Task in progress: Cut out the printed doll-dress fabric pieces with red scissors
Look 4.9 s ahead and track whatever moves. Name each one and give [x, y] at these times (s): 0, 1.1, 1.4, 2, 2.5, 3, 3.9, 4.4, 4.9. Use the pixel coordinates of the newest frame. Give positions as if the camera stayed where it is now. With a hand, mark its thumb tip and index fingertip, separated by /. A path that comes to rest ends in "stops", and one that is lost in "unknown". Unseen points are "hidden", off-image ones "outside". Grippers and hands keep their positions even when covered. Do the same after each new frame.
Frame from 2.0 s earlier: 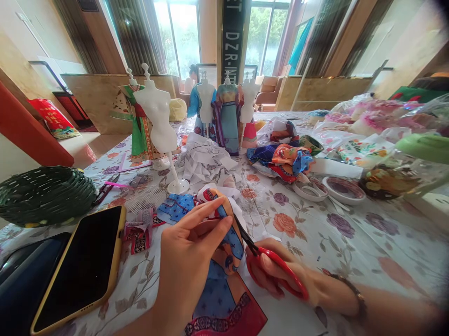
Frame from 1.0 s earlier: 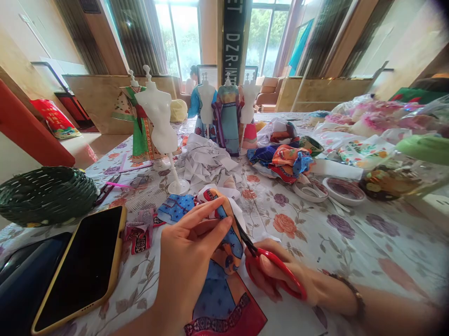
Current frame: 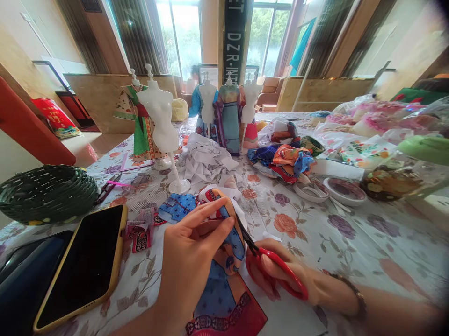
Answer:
left hand: [237, 216]/[228, 199] [236, 218]/[228, 202] [236, 218]/[228, 202] [230, 209]/[225, 197] [229, 208]/[228, 198] [226, 211]/[227, 197] [233, 218]/[231, 198] stops
right hand: [262, 258]/[274, 293] [262, 256]/[280, 294] [261, 254]/[283, 292] [252, 257]/[272, 288] [252, 258]/[272, 288] [259, 263]/[271, 291] [260, 261]/[272, 289] [259, 261]/[266, 286] [257, 261]/[271, 283]

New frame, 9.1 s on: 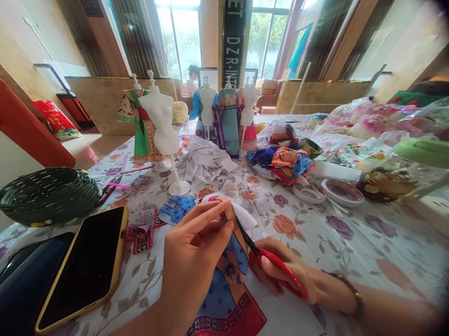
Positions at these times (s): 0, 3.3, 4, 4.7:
red-handled scissors: [265, 253] [320, 250] [276, 255] [276, 257]
left hand: [234, 221]/[236, 205] [231, 215]/[217, 184] stops
right hand: [257, 257]/[269, 285] [284, 273]/[279, 303] [261, 266]/[286, 282] [265, 267]/[290, 287]

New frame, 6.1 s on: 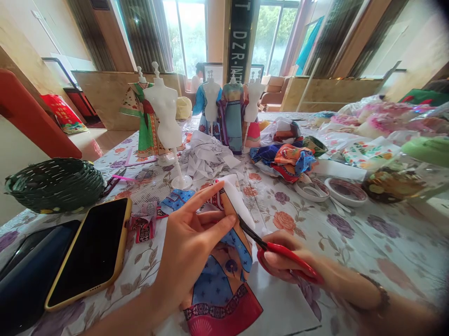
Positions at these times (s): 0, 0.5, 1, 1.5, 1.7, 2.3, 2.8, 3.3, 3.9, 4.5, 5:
right hand: [260, 257]/[281, 274] [260, 258]/[281, 271] [258, 257]/[282, 268] [258, 258]/[280, 275] [259, 258]/[280, 275] [259, 254]/[290, 275] [258, 260]/[283, 282] [263, 259]/[288, 289] [265, 259]/[289, 288] [265, 257]/[285, 284] [260, 256]/[287, 288]

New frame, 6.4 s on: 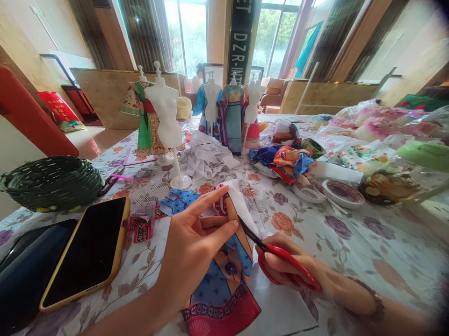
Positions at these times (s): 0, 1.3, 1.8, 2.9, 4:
right hand: [263, 258]/[289, 283] [264, 258]/[278, 282] [261, 257]/[282, 280] [263, 257]/[282, 285] [265, 256]/[284, 290]

